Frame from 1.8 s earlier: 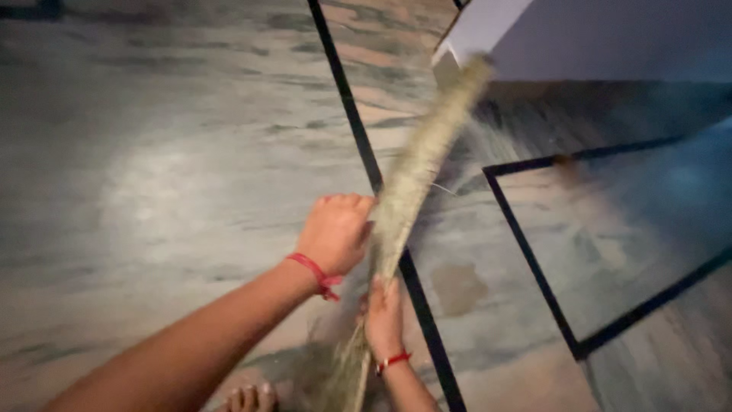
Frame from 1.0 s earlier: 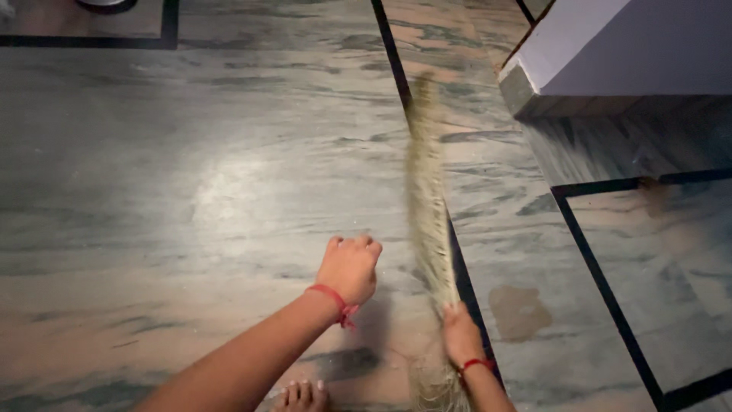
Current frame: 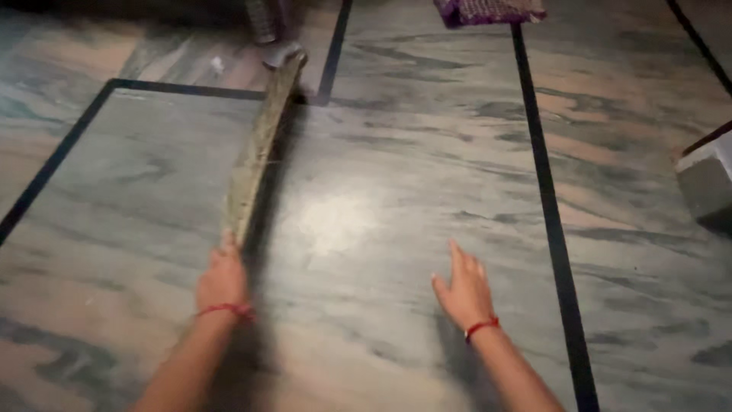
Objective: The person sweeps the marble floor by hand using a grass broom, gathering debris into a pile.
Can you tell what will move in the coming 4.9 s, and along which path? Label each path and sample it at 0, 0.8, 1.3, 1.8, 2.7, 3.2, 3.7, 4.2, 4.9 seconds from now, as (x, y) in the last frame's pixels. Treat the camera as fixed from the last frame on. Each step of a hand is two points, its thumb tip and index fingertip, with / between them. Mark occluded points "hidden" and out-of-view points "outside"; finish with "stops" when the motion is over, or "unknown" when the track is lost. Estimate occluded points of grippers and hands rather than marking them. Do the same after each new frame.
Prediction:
grass broom: (247, 189) (369, 181) (327, 120) (460, 177) (518, 228) (462, 238) (515, 285) (466, 228) (518, 236)
left hand: (233, 253)/(227, 244) (324, 242)/(340, 202) (333, 195)/(325, 176) (402, 230)/(428, 204) (421, 275)/(477, 238) (378, 285)/(418, 255) (443, 323)/(475, 304) (408, 287)/(433, 259) (456, 282)/(486, 256)
right hand: (434, 277)/(455, 240) (464, 302)/(491, 242) (490, 336)/(527, 258) (495, 363)/(534, 278) (485, 377)/(519, 285) (469, 361)/(501, 281) (476, 360)/(495, 323) (496, 395)/(541, 330) (512, 362)/(534, 328)

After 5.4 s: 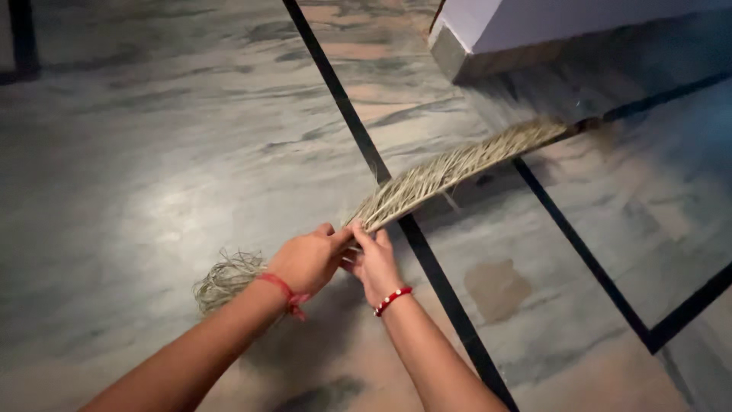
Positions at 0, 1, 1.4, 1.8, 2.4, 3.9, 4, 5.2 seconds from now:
grass broom: (400, 197) (358, 231) (557, 273) (417, 358) (561, 284) (504, 301) (556, 308) (621, 383)
left hand: (339, 256)/(352, 231) (357, 260)/(367, 214) (362, 271)/(383, 233) (356, 278)/(382, 272) (357, 288)/(377, 282) (368, 294)/(395, 285) (376, 291)/(399, 285) (437, 328)/(450, 322)
right hand: (358, 222)/(355, 222) (426, 305)/(422, 279) (585, 317)/(587, 301) (498, 408)/(484, 365) (584, 352)/(591, 358) (524, 387)/(523, 372) (564, 389)/(565, 373) outside

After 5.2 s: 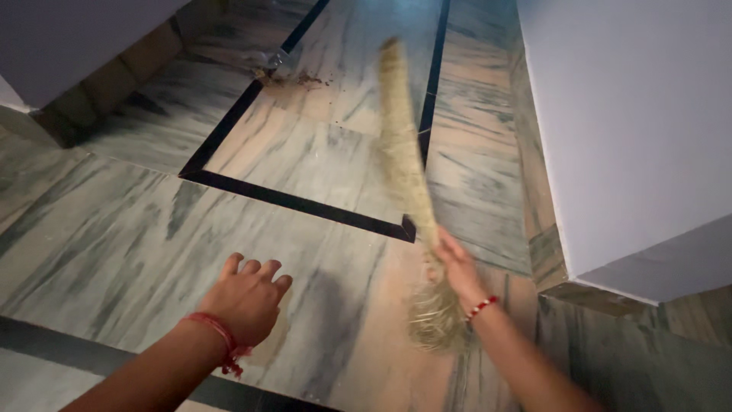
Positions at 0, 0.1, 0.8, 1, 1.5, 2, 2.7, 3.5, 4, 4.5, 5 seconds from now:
grass broom: (412, 189) (438, 189) (370, 185) (377, 169) (329, 204) (331, 179) (366, 131) (323, 117) (188, 123) (257, 131) (354, 157)
left hand: (269, 305)/(279, 286) (269, 306)/(278, 288) (279, 320)/(276, 278) (280, 345)/(277, 276) (269, 336)/(264, 271) (276, 341)/(276, 273) (277, 341)/(281, 272) (238, 262)/(229, 209) (229, 247)/(214, 208) (234, 253)/(220, 205) (248, 261)/(237, 198)
right hand: (439, 248)/(436, 231) (456, 248)/(457, 228) (392, 242)/(388, 223) (409, 230)/(404, 210) (311, 277)/(327, 262) (382, 245)/(378, 222) (404, 166)/(399, 148) (358, 150)/(356, 139) (225, 159)/(224, 162) (290, 167)/(288, 151) (410, 193)/(402, 174)

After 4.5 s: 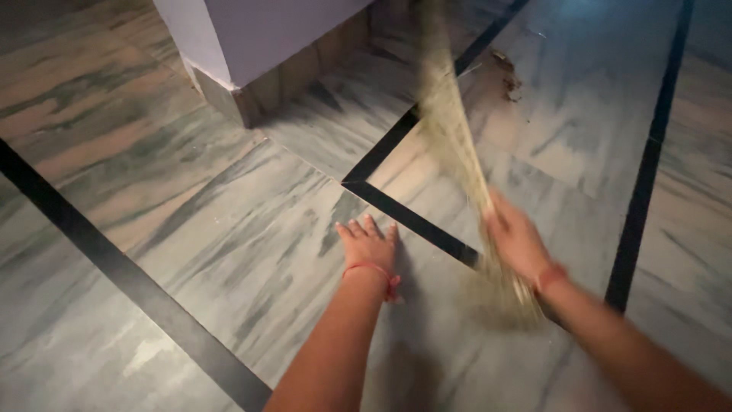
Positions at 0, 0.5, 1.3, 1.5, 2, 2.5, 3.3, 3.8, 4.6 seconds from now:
grass broom: (463, 160) (564, 220) (537, 234) (541, 165) outside (629, 257) (469, 296) (507, 278) (261, 297)
small pile of brown debris: (507, 76) (507, 76) (507, 76) (609, 72) (585, 86) (585, 86) (585, 86) (585, 86) hidden
left hand: (390, 281)/(392, 223) (403, 300)/(412, 224) (431, 287)/(444, 220) (428, 263)/(441, 226) (407, 307)/(417, 231) (392, 322)/(400, 260) (399, 304)/(404, 265) (342, 327)/(341, 279) outside/(134, 371)
right hand: (488, 213)/(489, 191) (641, 300)/(632, 268) (483, 284)/(471, 287) (521, 204)/(511, 206) outside (640, 321)/(640, 290) (470, 393)/(478, 361) (491, 373)/(499, 345) (336, 402)/(332, 355)

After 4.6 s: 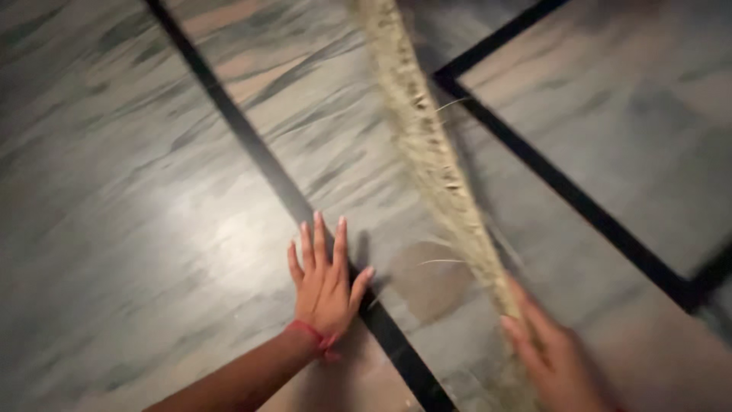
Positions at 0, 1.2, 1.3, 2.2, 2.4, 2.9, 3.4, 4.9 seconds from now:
grass broom: (452, 200) (386, 150) (384, 139) outside (93, 402) outside outside outside
left hand: (371, 271)/(340, 221) (350, 361)/(308, 263) (354, 339)/(312, 256) outside outside outside outside outside
right hand: (505, 317)/(505, 276) (475, 242)/(464, 210) (476, 232)/(463, 198) (286, 367)/(294, 351) (197, 347)/(232, 335) outside outside outside

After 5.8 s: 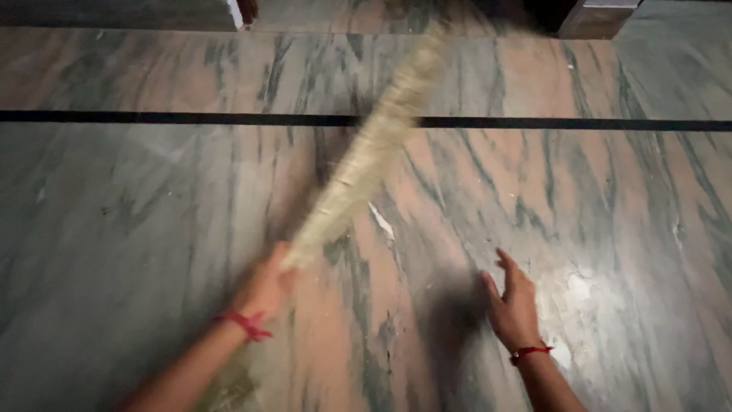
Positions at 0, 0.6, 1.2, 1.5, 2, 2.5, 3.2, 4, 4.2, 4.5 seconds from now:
grass broom: (332, 206) (248, 146) (444, 215) (421, 226) (387, 208) (426, 226) (486, 274) (324, 315) (505, 279) (667, 299)
left hand: (296, 268)/(287, 251) (248, 202)/(235, 189) (394, 262)/(399, 241) (361, 258)/(362, 242) (354, 265)/(349, 258) (374, 278)/(373, 251) (442, 345)/(439, 303) (428, 289)/(434, 256) (422, 294)/(428, 265) (423, 304)/(430, 273)
right hand: (483, 273)/(499, 248) (489, 278)/(502, 251) (491, 280)/(504, 254) (483, 290)/(498, 259) (481, 296)/(498, 261) (490, 303)/(498, 282) (450, 307)/(451, 296) (428, 399)/(409, 363) (555, 347)/(550, 315) (659, 350)/(687, 334)

